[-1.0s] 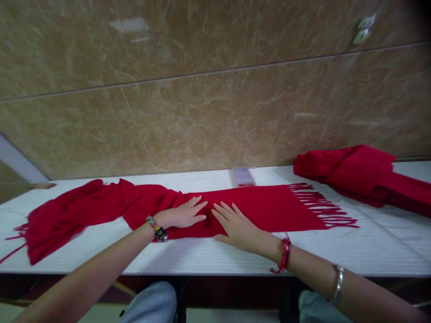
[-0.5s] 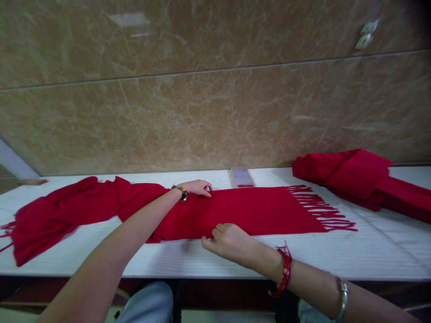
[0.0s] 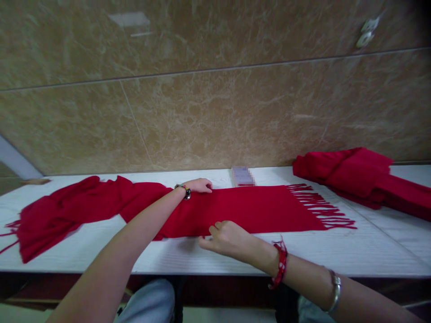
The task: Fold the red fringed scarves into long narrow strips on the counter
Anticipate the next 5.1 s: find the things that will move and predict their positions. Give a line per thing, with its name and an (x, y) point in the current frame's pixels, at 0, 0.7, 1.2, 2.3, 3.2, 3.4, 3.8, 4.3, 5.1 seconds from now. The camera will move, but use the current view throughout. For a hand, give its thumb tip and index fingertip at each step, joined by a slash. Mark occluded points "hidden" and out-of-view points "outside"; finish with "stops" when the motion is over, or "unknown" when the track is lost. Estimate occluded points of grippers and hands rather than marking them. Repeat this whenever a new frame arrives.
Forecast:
red fringed scarf: (195, 213) (198, 212) (218, 201) (224, 199) (200, 202) (189, 201) (190, 202) (193, 200) (196, 206)
left hand: (211, 192)/(211, 193) (215, 191)/(215, 192) (226, 166)/(227, 168) (295, 174)/(298, 174) (246, 215)/(253, 215) (226, 217)/(232, 217) (223, 214)/(229, 215) (221, 210)/(231, 211) (269, 209)/(268, 204)
right hand: (211, 240)/(203, 240) (217, 231)/(213, 231) (255, 208)/(248, 212) (350, 219)/(341, 223) (287, 204)/(280, 202) (270, 225)/(264, 216) (279, 214)/(280, 221) (303, 214)/(298, 220) (286, 195)/(282, 187)

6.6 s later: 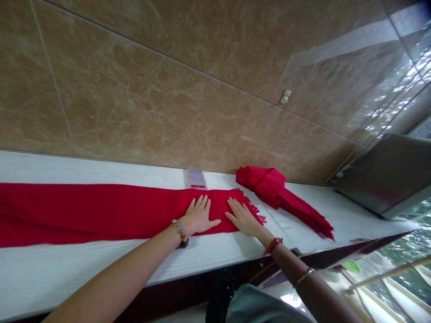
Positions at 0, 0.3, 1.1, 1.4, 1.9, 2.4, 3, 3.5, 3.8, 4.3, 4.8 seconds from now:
red fringed scarf: (131, 212) (131, 212) (120, 201) (116, 203) (106, 211) (104, 210) (98, 217) (98, 219) (107, 219) (121, 219) (121, 219)
left hand: (221, 221)/(209, 200) (222, 221)/(209, 200) (123, 229)/(143, 224) (122, 228)/(137, 227) (78, 233)/(89, 233) (70, 228)/(80, 229) (60, 239)/(71, 243) (38, 248)/(74, 242) (103, 227)/(115, 223) (132, 234)/(128, 208) (148, 209)/(143, 196)
right hand: (226, 214)/(226, 201) (243, 209)/(246, 198) (191, 237)/(181, 232) (182, 233)/(176, 233) (158, 232)/(158, 236) (140, 228)/(140, 233) (135, 241)/(133, 240) (140, 243)/(134, 247) (138, 254)/(127, 254) (145, 247)/(140, 226) (165, 232)/(165, 213)

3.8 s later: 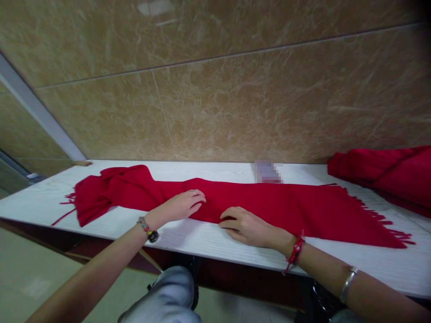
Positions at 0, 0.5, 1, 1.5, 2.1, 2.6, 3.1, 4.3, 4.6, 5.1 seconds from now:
red fringed scarf: (205, 200) (217, 201) (217, 201) (217, 201) (217, 201) (217, 201) (253, 200) (255, 199) stops
left hand: (200, 206)/(206, 204) (218, 214)/(211, 195) (225, 196)/(219, 186) (243, 205)/(239, 192) (240, 204)/(238, 190) (292, 222)/(285, 201) (301, 222)/(310, 223) (299, 224)/(307, 228) (304, 222)/(312, 223) (302, 227)/(313, 230)
right hand: (226, 231)/(218, 229) (231, 227)/(223, 209) (244, 218)/(240, 201) (265, 209)/(264, 192) (323, 207)/(314, 201) (312, 198)/(307, 188) (336, 233)/(323, 224) (351, 232)/(344, 233) (364, 233)/(351, 231) (375, 241)/(358, 238)

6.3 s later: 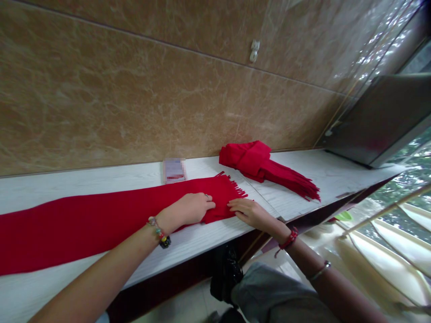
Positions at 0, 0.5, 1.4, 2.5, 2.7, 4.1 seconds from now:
red fringed scarf: (125, 214) (123, 215) (120, 215) (112, 208) (105, 205) (105, 225)
left hand: (204, 207)/(211, 209) (199, 203)/(205, 204) (196, 200)/(203, 199) (208, 184)/(205, 179) (205, 184)/(202, 183) (211, 208)/(210, 190)
right hand: (235, 212)/(229, 213) (236, 212)/(229, 214) (226, 204)/(221, 202) (224, 217)/(216, 214) (219, 219)/(215, 218) (222, 198)/(216, 190)

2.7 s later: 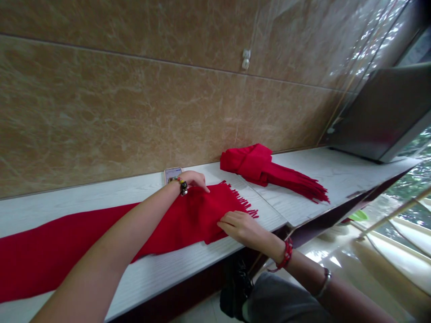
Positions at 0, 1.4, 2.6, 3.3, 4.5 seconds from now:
red fringed scarf: (108, 220) (108, 240) stops
left hand: (207, 192)/(204, 191) (214, 218)/(212, 198) (192, 222)/(179, 204) (179, 224)/(169, 207) (119, 232)/(123, 215)
right hand: (222, 229)/(218, 229) (225, 207)/(219, 198) (206, 206)/(199, 196) (201, 202)/(198, 191) (135, 267)/(129, 250)

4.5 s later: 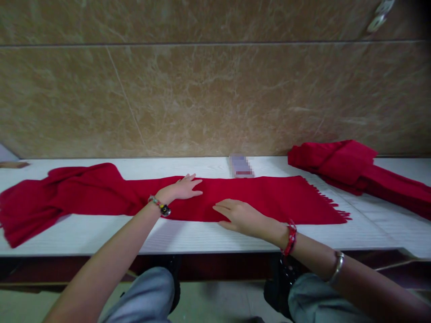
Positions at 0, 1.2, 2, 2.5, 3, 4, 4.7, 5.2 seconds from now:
red fringed scarf: (182, 205) (190, 202) (191, 200) (191, 199) (207, 187) (246, 212) (213, 203) (213, 204)
left hand: (201, 194)/(201, 182) (207, 180)/(208, 181) (209, 180)/(210, 180) (212, 180)/(210, 181) (228, 158)/(229, 156) (299, 176)/(307, 169) (266, 204)/(270, 206) (271, 214)/(275, 215)
right hand: (220, 221)/(214, 208) (210, 223)/(198, 226) (204, 220)/(198, 221) (208, 211)/(205, 212) (246, 194)/(243, 199) (347, 208)/(323, 203) (340, 209)/(325, 207) (339, 212)/(325, 212)

